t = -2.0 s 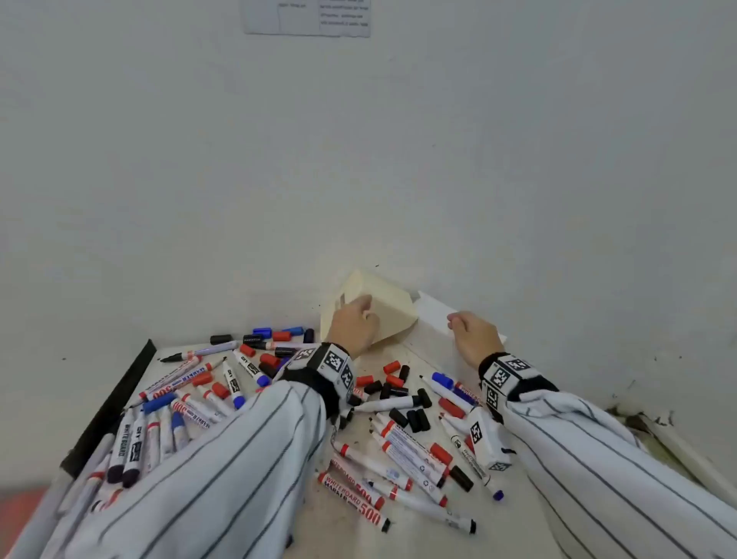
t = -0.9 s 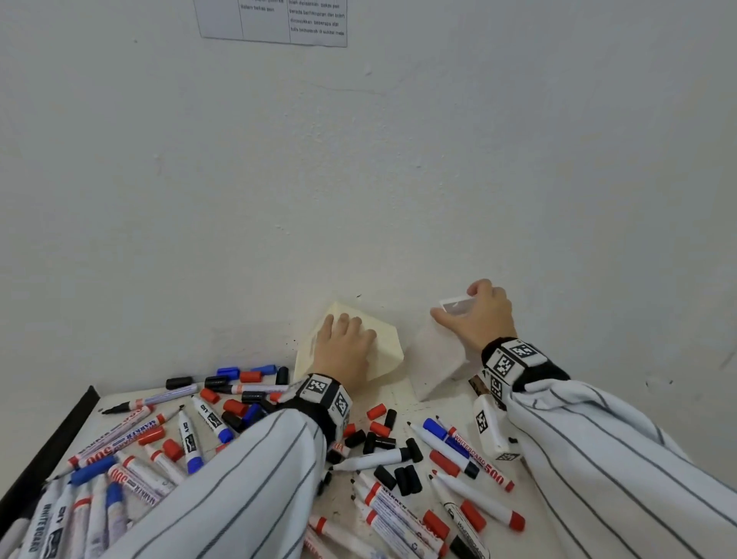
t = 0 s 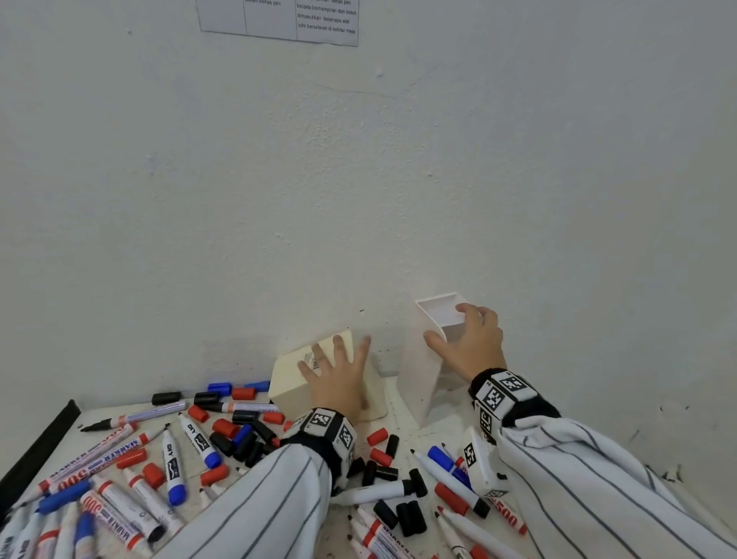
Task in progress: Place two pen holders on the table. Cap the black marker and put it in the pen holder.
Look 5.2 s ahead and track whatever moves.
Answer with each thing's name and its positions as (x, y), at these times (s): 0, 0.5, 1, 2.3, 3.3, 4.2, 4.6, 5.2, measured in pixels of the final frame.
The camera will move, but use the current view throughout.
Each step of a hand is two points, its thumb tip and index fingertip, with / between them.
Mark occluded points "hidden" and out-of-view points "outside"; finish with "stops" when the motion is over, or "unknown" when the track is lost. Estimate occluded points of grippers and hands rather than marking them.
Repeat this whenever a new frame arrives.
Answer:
cream pen holder: (326, 378) (357, 379) (369, 371) (377, 372) (368, 381) stops
left hand: (362, 398)/(362, 337) (356, 349)/(338, 327) (363, 355)/(356, 322) (349, 364)/(350, 366) (340, 385)/(342, 371) (291, 435)/(283, 434) (310, 445)/(295, 456) (303, 436)/(290, 443)
right hand: (429, 333)/(457, 308) (430, 333)/(461, 307) (432, 341)/(463, 309) (421, 351)/(485, 318) (416, 352)/(468, 327) (419, 366)/(464, 341) (384, 479)/(389, 469) (382, 491)/(374, 483)

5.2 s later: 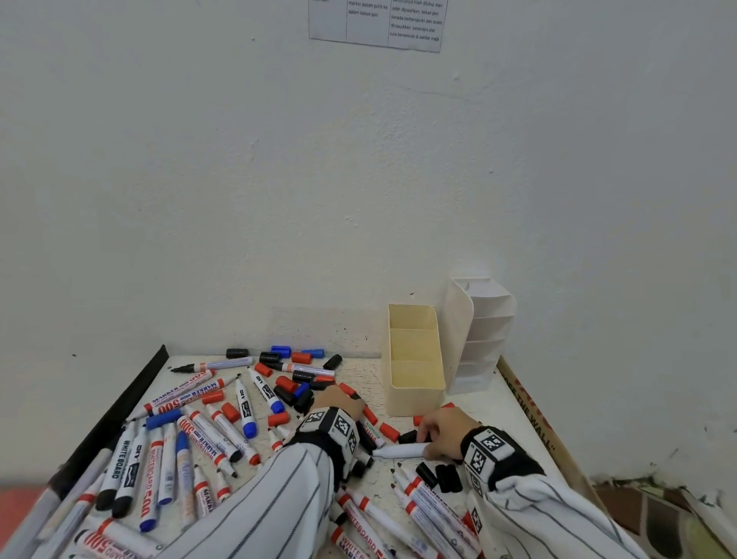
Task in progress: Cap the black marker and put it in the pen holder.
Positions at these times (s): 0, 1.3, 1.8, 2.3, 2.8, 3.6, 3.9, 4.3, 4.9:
red whiteboard marker: hidden (314, 440) (337, 468) (350, 464) (356, 458) (356, 437) (359, 424) (366, 414) (415, 358)
red marker cap: hidden hidden hidden hidden (471, 417) (388, 417) (383, 406) (388, 397) (446, 334)
left hand: (354, 397)/(341, 403) (307, 461)/(308, 470) (332, 481)/(332, 485) (344, 472)/(346, 466) (357, 460)/(360, 447) (361, 445)/(361, 430) (354, 426)/(361, 444) (363, 416)/(371, 417) (376, 427)/(375, 416)
right hand: (424, 451)/(417, 443) (498, 508)/(484, 493) (493, 490)/(483, 463) (484, 468)/(485, 450) (469, 422)/(467, 399) (391, 395)/(393, 425) (384, 379)/(386, 410) (390, 373)/(389, 398) (442, 330)/(439, 332)

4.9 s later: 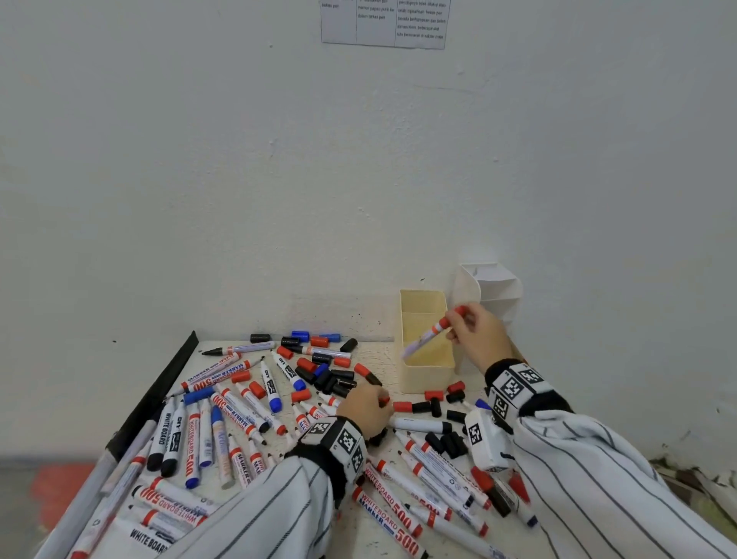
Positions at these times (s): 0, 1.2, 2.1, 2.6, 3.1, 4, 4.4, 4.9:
red whiteboard marker: (426, 338) (448, 341) stops
red marker cap: (455, 315) (459, 331) stops
black whiteboard marker: (419, 425) (383, 379) (310, 422) (319, 413) (323, 425) (230, 435) (241, 416) (251, 417)
left hand: (391, 400)/(390, 391) (361, 356)/(364, 358) (314, 372)/(326, 382) (325, 414)/(318, 395) (327, 441)/(323, 405) (232, 444)/(226, 424) (241, 423)/(239, 408) (255, 423)/(254, 406)
right hand: (450, 310)/(447, 313) (433, 365)/(426, 367) (461, 453)/(446, 430) (497, 494)/(490, 470) (475, 479)/(471, 466) (351, 412)/(342, 394) (313, 388)/(318, 367) (307, 370)/(309, 359)

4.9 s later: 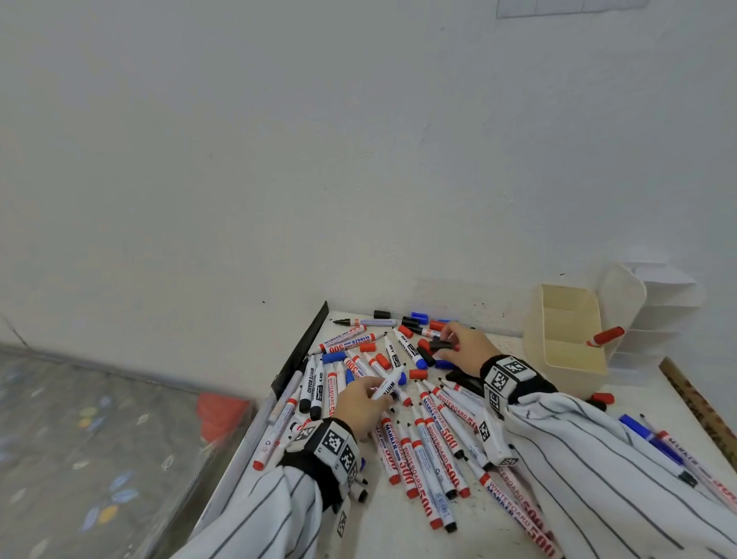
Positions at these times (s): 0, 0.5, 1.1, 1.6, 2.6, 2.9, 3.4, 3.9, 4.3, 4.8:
black whiteboard marker: (388, 384) (429, 397) (459, 420) (495, 425) (515, 423) (522, 422) (532, 421) (664, 291) (665, 292) (651, 297)
black marker cap with eraser: (442, 345) (457, 384) (492, 409) (529, 417) (538, 418) (540, 421) (547, 422) (725, 290) (700, 287) (668, 298)
left hand: (391, 391)/(387, 375) (437, 404)/(438, 386) (477, 422)/(474, 402) (510, 426)/(509, 411) (537, 419)/(529, 441) (544, 421)/(541, 454) (549, 418)/(546, 457) (492, 409)/(486, 404) (484, 410)/(486, 396) (484, 402)/(475, 397)
right hand: (437, 351)/(439, 341) (460, 384)/(456, 380) (490, 401)/(488, 394) (521, 375)/(529, 414) (540, 388)/(554, 420) (540, 390)/(551, 422) (544, 392)/(549, 426) (718, 289)/(725, 272) (697, 284)/(703, 274) (664, 301)/(662, 290)

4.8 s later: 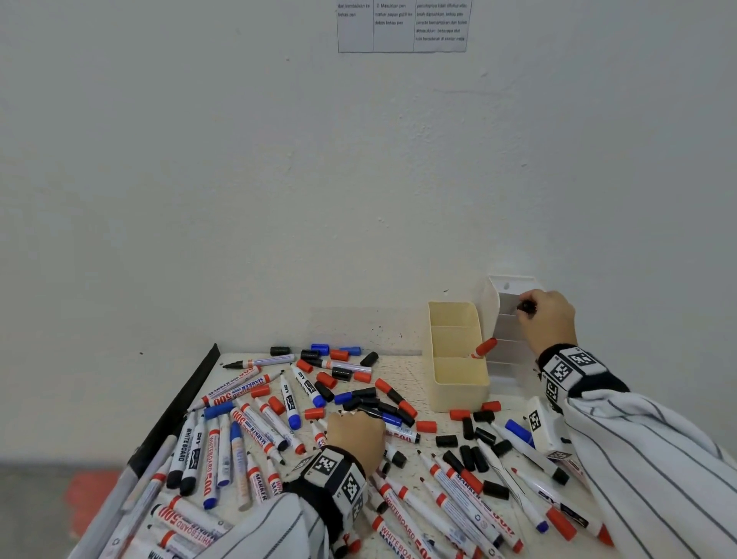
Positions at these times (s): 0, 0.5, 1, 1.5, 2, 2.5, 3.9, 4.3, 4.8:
black whiteboard marker: (383, 449) (382, 451) (361, 410) (321, 389) (279, 414) (269, 419) (288, 418) (326, 446) (331, 467)
black marker cap with eraser: hidden hidden hidden hidden hidden (363, 395) (345, 366) (362, 427) (365, 444)
left hand: (378, 434)/(372, 429) (386, 431)/(375, 431) (371, 412)/(367, 399) (311, 392)/(318, 379) (279, 425)/(280, 402) (267, 427)/(267, 404) (286, 425)/(291, 399) (332, 447)/(340, 425) (341, 471)/(344, 439)
right hand: (524, 310)/(522, 300) (530, 309)/(529, 300) (525, 306)/(523, 295) (402, 394)/(392, 384) (386, 412)/(379, 401) (369, 404)/(362, 386) (342, 374)/(332, 362) (355, 418)/(348, 411) (357, 421)/(368, 443)

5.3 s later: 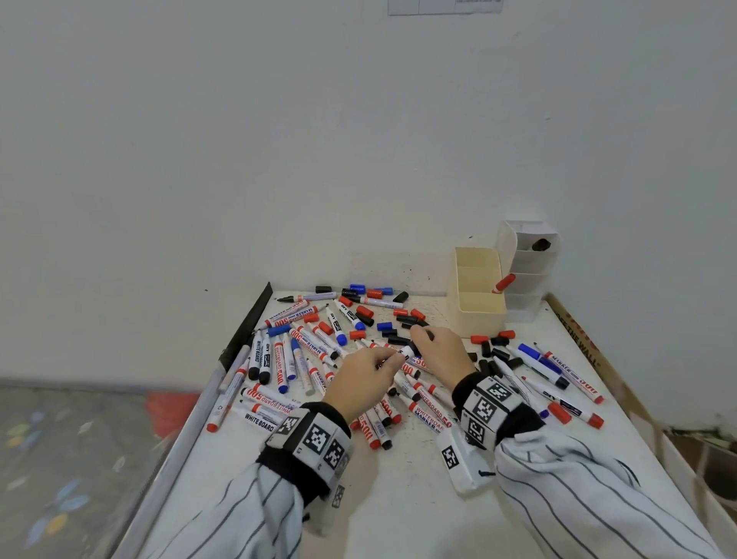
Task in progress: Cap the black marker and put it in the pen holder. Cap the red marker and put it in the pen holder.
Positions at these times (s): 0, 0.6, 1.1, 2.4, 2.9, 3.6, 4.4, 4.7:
black whiteboard marker: (397, 357) (402, 355) (403, 358) (508, 260) (548, 237) (541, 241) (534, 245) (534, 245)
black marker cap with eraser: (415, 348) (421, 344) (413, 353) (538, 246) (570, 228) (560, 235) (548, 242) (548, 242)
red whiteboard marker: hidden hidden hidden hidden hidden (316, 346) (320, 359) (343, 364)
red marker cap: hidden hidden hidden (434, 336) (434, 336) (434, 336) (434, 336) (394, 326)
left hand: (401, 350)/(401, 349) (414, 347)/(407, 335) (408, 353)/(410, 361) (338, 377)/(324, 375) (336, 360)/(321, 351) (321, 345)/(324, 337) (327, 354)/(324, 351) (350, 364)/(345, 349)
right hand: (411, 324)/(417, 351) (421, 331)/(423, 352) (414, 335)/(417, 359) (535, 248)/(538, 234) (571, 230)/(570, 219) (527, 253)/(521, 248) (443, 324)/(436, 327) (390, 326)/(380, 320)

